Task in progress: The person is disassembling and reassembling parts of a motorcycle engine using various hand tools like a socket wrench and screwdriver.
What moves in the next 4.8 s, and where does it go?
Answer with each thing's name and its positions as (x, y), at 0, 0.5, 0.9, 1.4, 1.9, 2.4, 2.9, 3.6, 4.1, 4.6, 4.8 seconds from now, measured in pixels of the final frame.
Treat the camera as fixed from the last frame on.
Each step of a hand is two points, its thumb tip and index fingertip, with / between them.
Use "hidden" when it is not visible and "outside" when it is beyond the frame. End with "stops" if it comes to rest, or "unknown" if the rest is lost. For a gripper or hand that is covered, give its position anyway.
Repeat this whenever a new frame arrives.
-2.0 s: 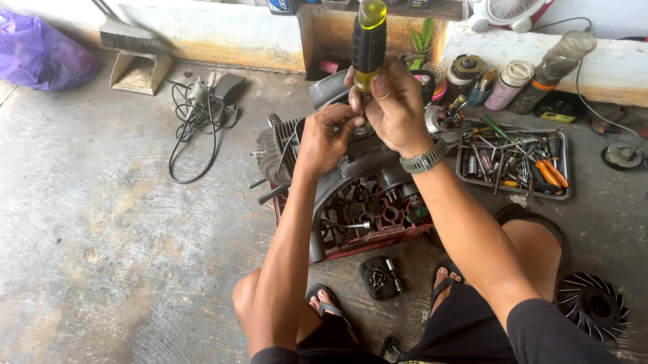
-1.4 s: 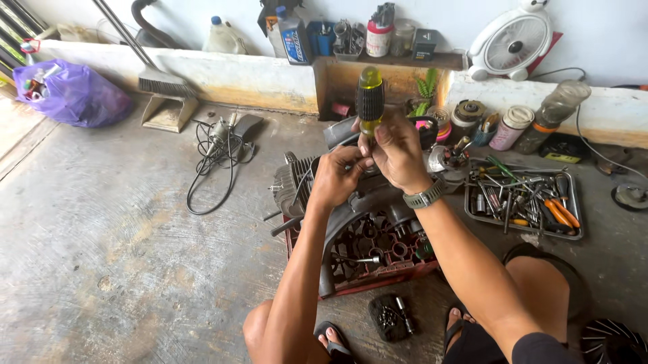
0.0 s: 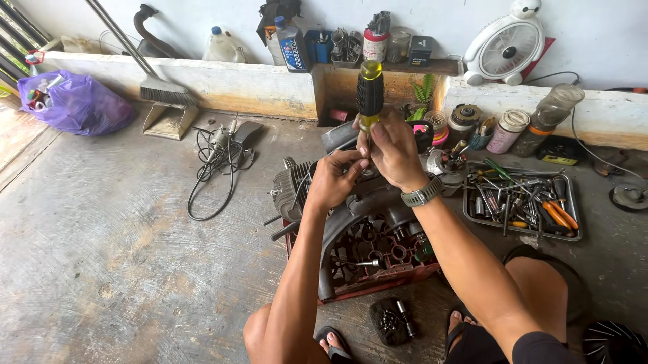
yellow and black screwdriver: (370, 98) (369, 106) (370, 107) (364, 106) (378, 102) (374, 107) (368, 110) (394, 127) (444, 216) (423, 242) (419, 244)
left hand: (367, 161)/(370, 156) (371, 161)/(371, 161) (371, 162)/(369, 161) (372, 164)/(367, 160) (371, 163)/(372, 159) (370, 164)/(367, 164) (372, 165)/(369, 162) (375, 171)/(375, 161) (414, 246)/(410, 242) (405, 260)/(404, 255) (403, 261)/(399, 259)
right hand: (374, 125)/(366, 116) (360, 151)/(367, 138) (362, 149)/(370, 146) (361, 151)/(368, 145) (367, 146)/(367, 146) (362, 150)/(363, 147) (364, 149)/(368, 137) (379, 151)/(384, 145) (426, 219)/(425, 197) (416, 253)/(411, 230) (416, 254)/(410, 233)

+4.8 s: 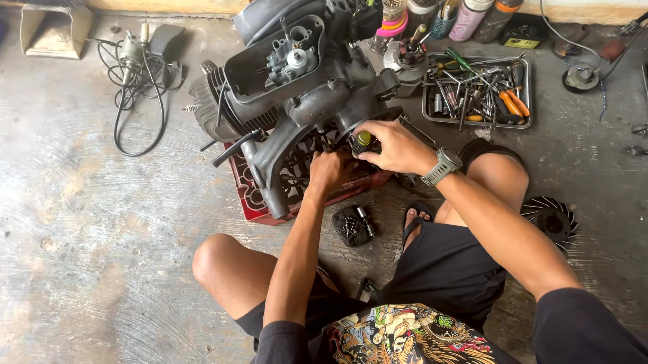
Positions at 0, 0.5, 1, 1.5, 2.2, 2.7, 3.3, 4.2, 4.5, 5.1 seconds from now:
yellow and black screwdriver: (362, 144) (359, 150) (356, 154) (357, 150) (346, 159) stops
left hand: (354, 166)/(350, 165) (348, 167)/(347, 164) (344, 174)/(347, 158) (344, 174)/(346, 160) (301, 85)/(287, 69) (301, 74)/(279, 55) stops
right hand: (362, 156)/(355, 133) (363, 160)/(357, 140) (358, 163)/(351, 142) (359, 160)/(353, 138) (311, 55)/(306, 50) (292, 60)/(290, 48) stops

